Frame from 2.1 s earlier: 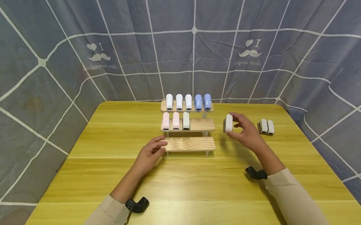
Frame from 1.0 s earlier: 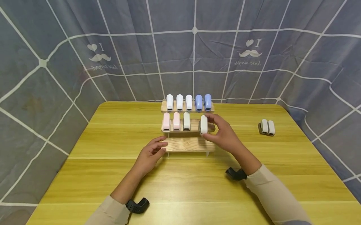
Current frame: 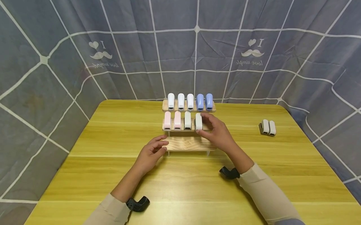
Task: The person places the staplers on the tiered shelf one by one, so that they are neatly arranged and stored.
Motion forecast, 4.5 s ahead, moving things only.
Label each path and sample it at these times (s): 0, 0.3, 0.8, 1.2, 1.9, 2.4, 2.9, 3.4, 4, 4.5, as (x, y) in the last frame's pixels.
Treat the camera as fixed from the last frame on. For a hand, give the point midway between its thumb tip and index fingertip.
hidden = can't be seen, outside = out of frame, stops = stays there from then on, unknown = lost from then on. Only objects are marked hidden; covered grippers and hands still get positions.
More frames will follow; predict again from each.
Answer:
right hand: (196, 123) (195, 123) (196, 122) (196, 122) (196, 122) (196, 122) (213, 123) (244, 123) (271, 120) (271, 122)

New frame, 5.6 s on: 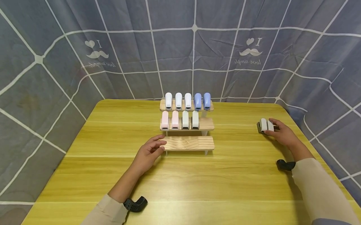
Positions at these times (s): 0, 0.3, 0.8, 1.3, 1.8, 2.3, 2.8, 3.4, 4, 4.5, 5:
pale green mini stapler: (270, 127) (271, 128) (272, 129) (273, 129) (265, 125) (252, 123) (244, 124) (230, 124) (219, 124) (209, 124) (206, 123)
right hand: (266, 125) (268, 126) (270, 128) (271, 127) (262, 124) (250, 122) (241, 123) (228, 124) (217, 122) (207, 124) (203, 123)

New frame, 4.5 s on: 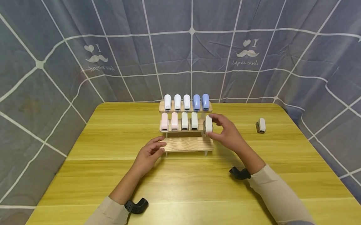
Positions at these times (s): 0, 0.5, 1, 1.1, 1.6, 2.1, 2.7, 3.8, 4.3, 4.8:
right hand: (206, 125) (202, 124) (202, 123) (202, 122) (201, 121) (202, 122) (217, 123) (257, 121) stops

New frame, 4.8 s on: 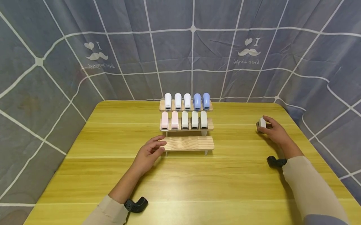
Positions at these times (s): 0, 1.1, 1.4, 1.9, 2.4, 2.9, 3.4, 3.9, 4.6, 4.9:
pale green mini stapler: (262, 124) (264, 127) (264, 128) (259, 128) (251, 125) (244, 123) (236, 122) (223, 121) (213, 120) (213, 120)
right hand: (260, 121) (262, 126) (262, 127) (257, 126) (249, 124) (241, 123) (235, 122) (220, 121) (211, 120) (210, 120)

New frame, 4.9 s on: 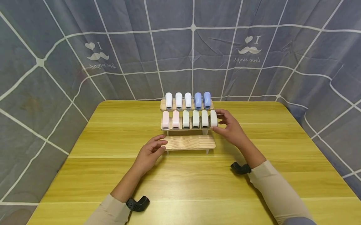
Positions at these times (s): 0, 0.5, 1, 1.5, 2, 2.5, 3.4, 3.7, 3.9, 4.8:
pale green mini stapler: (214, 119) (213, 118) (211, 119) (211, 119) (212, 118) (211, 118) (211, 119) (210, 118) (209, 118) (207, 119)

